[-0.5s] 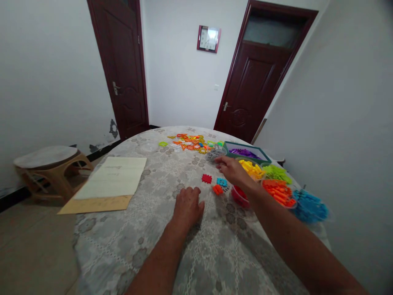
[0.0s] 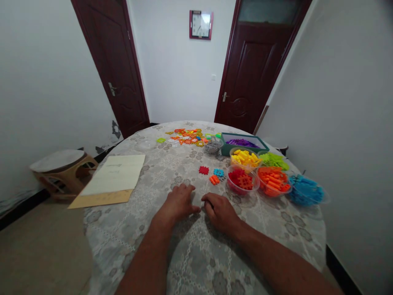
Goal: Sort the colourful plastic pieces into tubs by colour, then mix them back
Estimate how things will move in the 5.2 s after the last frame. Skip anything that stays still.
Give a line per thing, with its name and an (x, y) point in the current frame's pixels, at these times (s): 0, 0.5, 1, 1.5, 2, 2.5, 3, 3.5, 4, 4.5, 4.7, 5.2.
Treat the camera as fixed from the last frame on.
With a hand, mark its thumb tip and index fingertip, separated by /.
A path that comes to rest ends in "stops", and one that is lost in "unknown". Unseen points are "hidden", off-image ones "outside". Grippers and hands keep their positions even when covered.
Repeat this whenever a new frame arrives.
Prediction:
small red square piece: (204, 170) (204, 170) (204, 170) (204, 170) (204, 170) (204, 170) (204, 169) (205, 168) (208, 182) (249, 163) (250, 168) hidden
grey lattice piece: hidden hidden (195, 172) (209, 135) hidden hidden hidden hidden hidden hidden hidden hidden
left hand: (195, 210)/(194, 193) (192, 206)/(192, 196) (199, 172)/(194, 174) (209, 138)/(209, 135) (224, 162)/(220, 157) (214, 149)/(212, 147) (205, 172)/(206, 164) (206, 169)/(205, 166) (210, 178)/(208, 180) (217, 182)/(216, 167) (221, 184)/(219, 169) (220, 180)/(221, 175)
right hand: (207, 205)/(200, 203) (206, 204)/(200, 203) (203, 205)/(198, 205) (200, 209)/(195, 208) (200, 212)/(197, 211) (201, 210)/(197, 209) (202, 209)/(196, 208) (203, 206)/(197, 206) (216, 187)/(211, 177) (253, 166)/(250, 163) (252, 169)/(250, 169) (245, 172)/(242, 172)

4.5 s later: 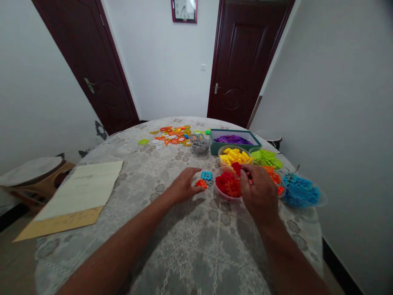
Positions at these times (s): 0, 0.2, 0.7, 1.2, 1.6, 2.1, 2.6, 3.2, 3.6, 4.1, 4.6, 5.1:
orange ridged block: (201, 184) (203, 183) (197, 184) (190, 186) (183, 187) (181, 208) (183, 207) (180, 202) (181, 204) (182, 206) (181, 204) (181, 203)
blue lattice piece: (206, 175) (206, 175) (205, 175) (205, 171) (184, 175) (182, 189) (184, 187) (185, 187) (186, 190) (186, 191) (185, 189) (200, 183)
grey lattice piece: (209, 183) (209, 183) (202, 181) (194, 179) (187, 177) (186, 197) (194, 194) (207, 181) (219, 175) (207, 151) (194, 146) hidden
left hand: (204, 189)/(203, 171) (209, 189)/(208, 172) (208, 184)/(210, 178) (202, 176)/(205, 172) (184, 174)/(186, 178) (183, 190)/(184, 190) (185, 189)/(186, 190) (181, 188)/(181, 188) (183, 188)/(182, 190) (184, 187)/(183, 190) (183, 186)/(183, 189) (183, 186)/(187, 187)
right hand: (242, 172)/(238, 167) (241, 174)/(240, 173) (233, 177)/(231, 176) (228, 178)/(225, 178) (214, 190)/(209, 188) (199, 204)/(194, 191) (200, 197)/(201, 195) (216, 186)/(215, 184) (226, 179)/(224, 177) (214, 152)/(212, 152) (202, 151)/(199, 151) (203, 180)/(199, 178)

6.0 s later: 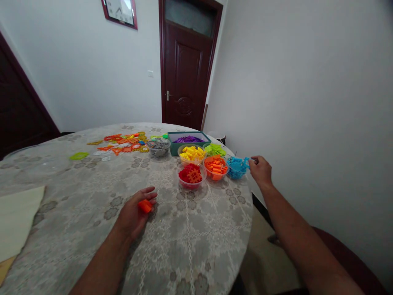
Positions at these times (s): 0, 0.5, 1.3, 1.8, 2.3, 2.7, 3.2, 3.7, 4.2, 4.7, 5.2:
orange ridged block: (145, 206) (146, 206) (145, 211) (122, 199) (119, 199) (118, 202) hidden hidden hidden hidden hidden
clear tub for red pieces: (192, 177) (192, 177) (192, 177) (192, 177) (190, 180) (177, 190) (96, 230) (106, 205) (147, 165) (176, 192) (191, 187)
bunch of red plastic pieces: (191, 174) (191, 174) (191, 174) (191, 174) (190, 177) (177, 185) (105, 224) (112, 204) (125, 202) (125, 206) (123, 206)
left hand: (151, 196)/(153, 189) (149, 199)/(153, 189) (146, 191)/(151, 190) (126, 202)/(123, 188) (127, 200)/(121, 196) (119, 203)/(115, 200) (77, 194)/(96, 196) unknown
right hand: (250, 160)/(251, 159) (247, 161)/(246, 161) (199, 192)/(197, 191) (200, 188)/(198, 183) (201, 188)/(199, 184) (190, 194)/(189, 189) (133, 202)/(132, 209) (140, 195)/(129, 207) (171, 168)/(169, 172) (190, 183)/(191, 179) unknown

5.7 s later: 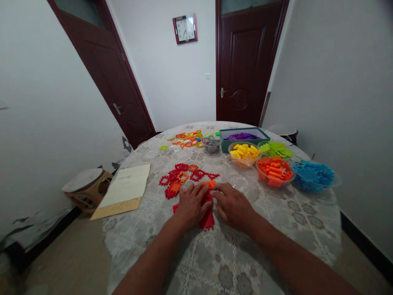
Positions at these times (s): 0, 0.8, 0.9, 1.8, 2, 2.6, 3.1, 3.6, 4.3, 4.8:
left hand: (209, 202)/(208, 187) (193, 188)/(191, 180) (195, 193)/(193, 184) (172, 209)/(173, 199) (177, 202)/(176, 190) (173, 201)/(170, 193) (179, 175)/(173, 172) (180, 179)/(179, 173) (187, 171)/(178, 163) (193, 172)/(188, 164)
right hand: (219, 205)/(210, 197) (208, 206)/(207, 193) (207, 209)/(206, 195) (207, 210)/(205, 203) (205, 213)/(201, 202) (201, 230)/(191, 215) (204, 220)/(196, 207) (205, 216)/(198, 205) (202, 221)/(195, 205) (202, 216)/(198, 197)

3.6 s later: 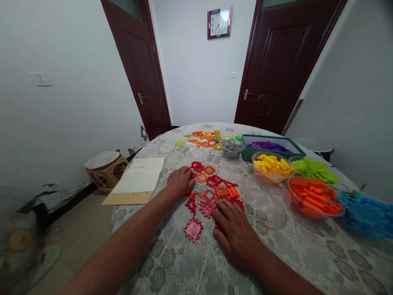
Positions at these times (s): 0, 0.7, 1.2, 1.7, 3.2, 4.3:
bunch of red plastic pieces: (206, 193) (208, 191) (210, 189) (219, 194) (202, 195) (178, 208)
clear tub for orange pieces: (314, 199) (314, 199) (314, 199) (314, 199) (314, 199) (266, 227)
bunch of orange plastic pieces: (314, 197) (314, 197) (314, 197) (314, 197) (314, 197) (268, 222)
left hand: (194, 180)/(193, 173) (202, 172)/(192, 161) (208, 175)/(203, 165) (215, 184)/(214, 173) (223, 227)/(227, 212) (190, 186)/(196, 183)
right hand: (218, 230)/(211, 214) (214, 235)/(208, 214) (215, 230)/(212, 206) (238, 208)/(230, 198) (321, 216)/(317, 217) (299, 262)/(295, 251)

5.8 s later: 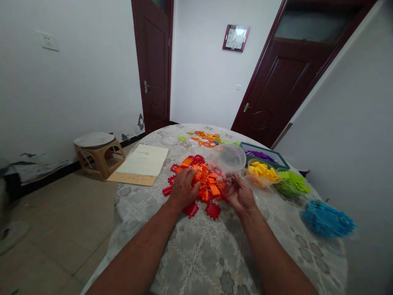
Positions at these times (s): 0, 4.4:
bunch of red plastic pieces: (195, 187) (212, 185)
clear tub for orange pieces: (227, 161) (285, 176)
bunch of orange plastic pieces: (205, 181) (199, 174)
right hand: (233, 174)/(235, 175) (304, 206)/(304, 201)

